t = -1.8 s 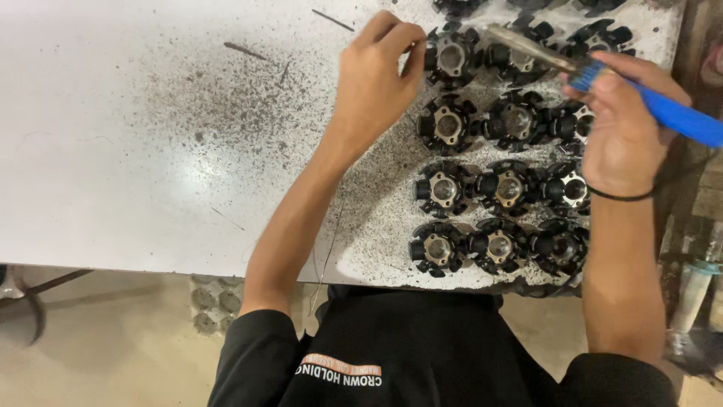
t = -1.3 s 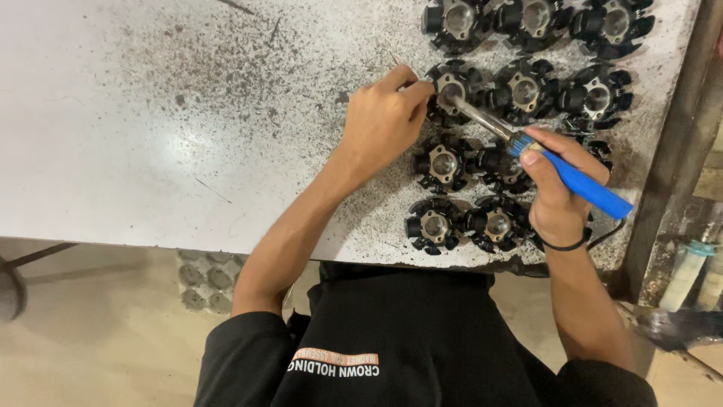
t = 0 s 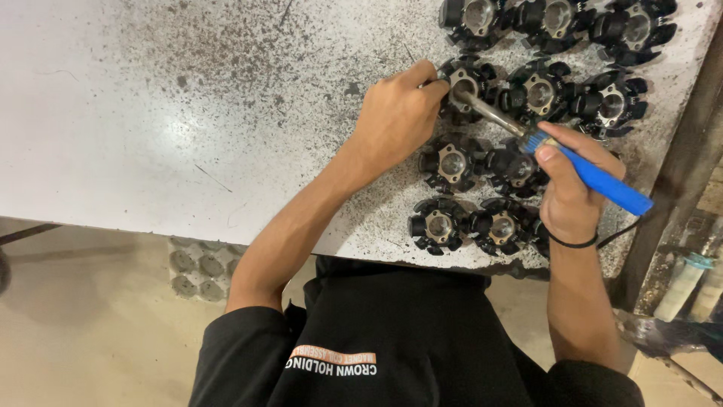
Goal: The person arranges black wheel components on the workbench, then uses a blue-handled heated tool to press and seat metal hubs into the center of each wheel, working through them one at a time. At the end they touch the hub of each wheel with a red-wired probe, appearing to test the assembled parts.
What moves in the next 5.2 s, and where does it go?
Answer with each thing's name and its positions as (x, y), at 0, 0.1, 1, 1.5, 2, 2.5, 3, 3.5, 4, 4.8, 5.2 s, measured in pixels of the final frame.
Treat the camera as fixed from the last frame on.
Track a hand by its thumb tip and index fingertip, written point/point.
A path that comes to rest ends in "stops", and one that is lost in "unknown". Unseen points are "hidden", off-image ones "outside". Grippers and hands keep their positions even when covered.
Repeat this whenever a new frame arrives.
blue-handled soldering iron: (554, 151) (553, 151) (561, 214) (520, 238) (510, 240) (514, 239) (549, 244) (501, 302) (504, 289) (498, 299) (500, 301)
thin solder wire: (346, 220) (345, 221) (357, 235) (384, 241) (384, 241) (385, 243) (382, 243) (304, 267) (313, 254) (312, 265) (312, 266)
left hand: (432, 99)/(443, 90) (432, 98)/(442, 88) (414, 139)/(425, 126) (416, 174)/(427, 165) (420, 169)/(428, 162) (417, 172)/(428, 165) (418, 168)/(421, 161) (404, 240)/(414, 228) (403, 247)/(416, 229) stops
right hand: (546, 152)/(549, 132) (546, 152)/(551, 130) (559, 216)/(564, 193) (512, 236)/(517, 216) (503, 242)/(509, 217) (507, 244)/(512, 220) (550, 254)/(551, 224) (485, 293)/(487, 276) (494, 285)/(491, 269) (485, 290)/(483, 273) (491, 295)/(488, 276)

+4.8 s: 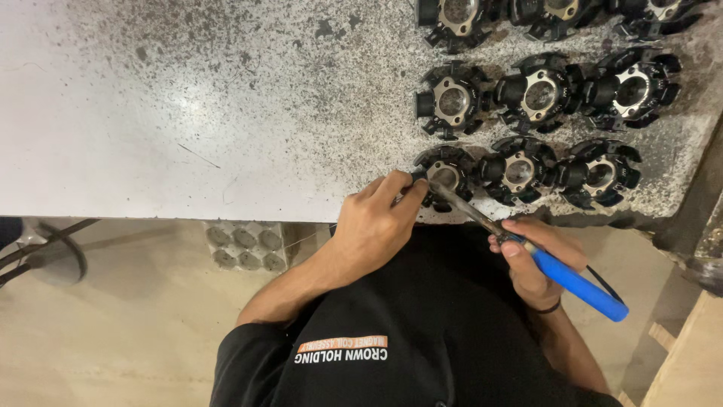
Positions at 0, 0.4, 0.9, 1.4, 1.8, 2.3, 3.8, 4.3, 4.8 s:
blue-handled soldering iron: (529, 251) (531, 253) (525, 260) (590, 255) (567, 257) (566, 250) (548, 281) (600, 200) (610, 194)
thin solder wire: (316, 233) (316, 234) (316, 236) (333, 209) (365, 212) hidden hidden hidden (404, 208)
left hand: (408, 202)/(422, 180) (412, 205)/(422, 182) (415, 199)/(420, 182) (429, 198)/(466, 176) (465, 188)/(482, 170) (465, 192)/(485, 171) (465, 185)/(484, 171) (492, 97)/(532, 74) (491, 108)/(499, 100)
right hand: (512, 243)/(511, 224) (520, 247)/(517, 226) (506, 251)/(507, 231) (600, 253)/(600, 235) (565, 250)/(559, 236) (565, 245)/(552, 232) (533, 265)/(538, 247) (595, 188)/(593, 176) (602, 176)/(590, 167)

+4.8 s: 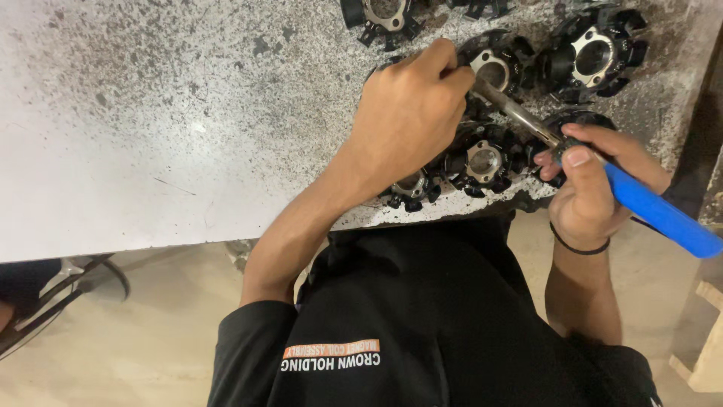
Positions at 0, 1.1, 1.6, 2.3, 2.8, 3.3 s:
blue-handled soldering iron: (593, 167) (599, 168) (638, 157) (614, 44) (618, 41) (621, 44)
thin solder wire: (378, 208) (369, 221) (353, 210) (329, 193) (336, 175) (340, 186)
left hand: (453, 94)/(460, 84) (452, 101)/(461, 82) (444, 99)/(460, 82) (435, 0)/outside outside outside
right hand: (581, 150)/(571, 140) (587, 156)/(590, 141) (639, 145)/(651, 126) (604, 26)/(590, 19) (601, 27)/(586, 17) (617, 22)/(601, 16)

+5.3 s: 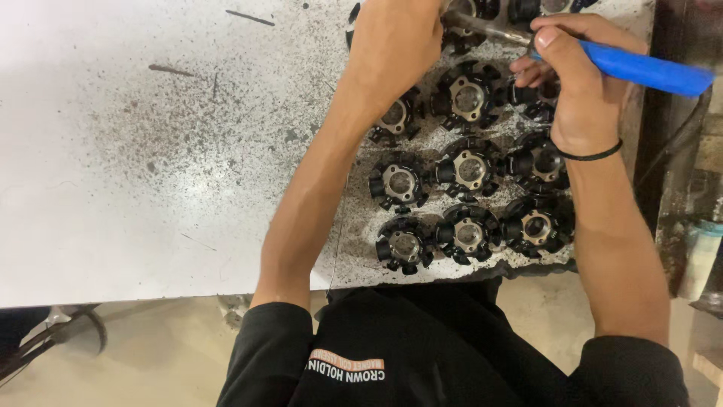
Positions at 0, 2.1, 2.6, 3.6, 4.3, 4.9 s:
blue-handled soldering iron: (576, 53) outside outside outside outside outside
thin solder wire: (340, 220) hidden (328, 191) (336, 205) (337, 197) (351, 160)
right hand: (549, 38)/(539, 30) outside outside outside outside outside

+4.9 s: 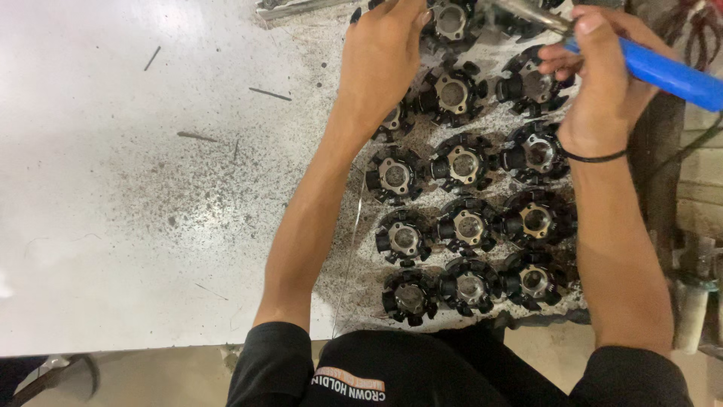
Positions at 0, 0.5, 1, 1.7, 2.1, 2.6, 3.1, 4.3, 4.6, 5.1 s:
blue-handled soldering iron: (604, 45) (609, 73) (604, 71) (600, 65) (600, 65) (591, 62) (630, 131) (600, 125) (598, 126) (604, 125)
thin solder wire: (358, 215) (360, 208) (373, 186) (376, 180) (377, 178) (376, 178) (346, 233) (336, 276) (351, 247) (367, 228)
left hand: (423, 9)/(422, 8) (496, 11)/outside (480, 3)/(485, 0) outside outside outside (493, 80)/(491, 56) (488, 65)/(496, 63) stops
right hand: (593, 32)/(581, 20) (603, 47)/(594, 38) (593, 48)/(584, 39) (587, 39)/(578, 32) (587, 41)/(578, 30) (581, 39)/(572, 30) (624, 105)/(616, 92) (592, 104)/(582, 98) (590, 105)/(579, 99) (595, 106)/(586, 97)

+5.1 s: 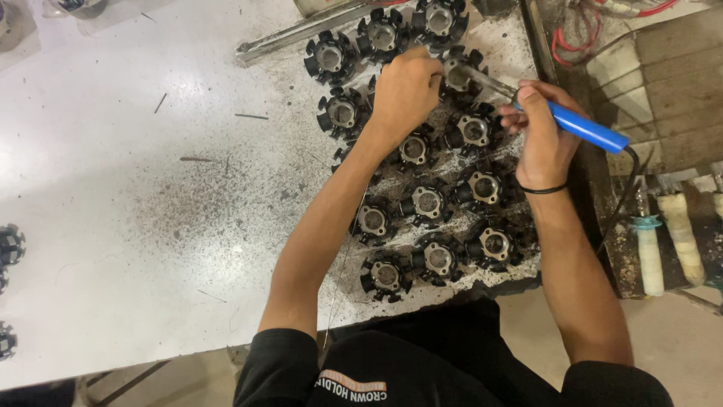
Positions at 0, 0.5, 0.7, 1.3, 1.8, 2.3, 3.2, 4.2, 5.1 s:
blue-handled soldering iron: (540, 107) (549, 112) (571, 156) (545, 178) (549, 173) (546, 178) (546, 171) (544, 172) (568, 175)
thin solder wire: (354, 232) (354, 232) (340, 264) (329, 296) (330, 303) (330, 305) (338, 300) (345, 288) (346, 286)
left hand: (434, 75)/(441, 73) (437, 75)/(439, 73) (444, 129)/(438, 118) (447, 133)/(452, 129) (449, 130)/(452, 125) (439, 132)/(451, 123) (452, 126)/(455, 124) stops
right hand: (526, 92)/(520, 87) (537, 93)/(530, 88) (554, 136)/(550, 126) (532, 163)/(527, 153) (537, 158)/(531, 149) (533, 160)/(527, 152) (533, 156)/(528, 149) (530, 155)/(526, 146) (557, 164)/(551, 153)

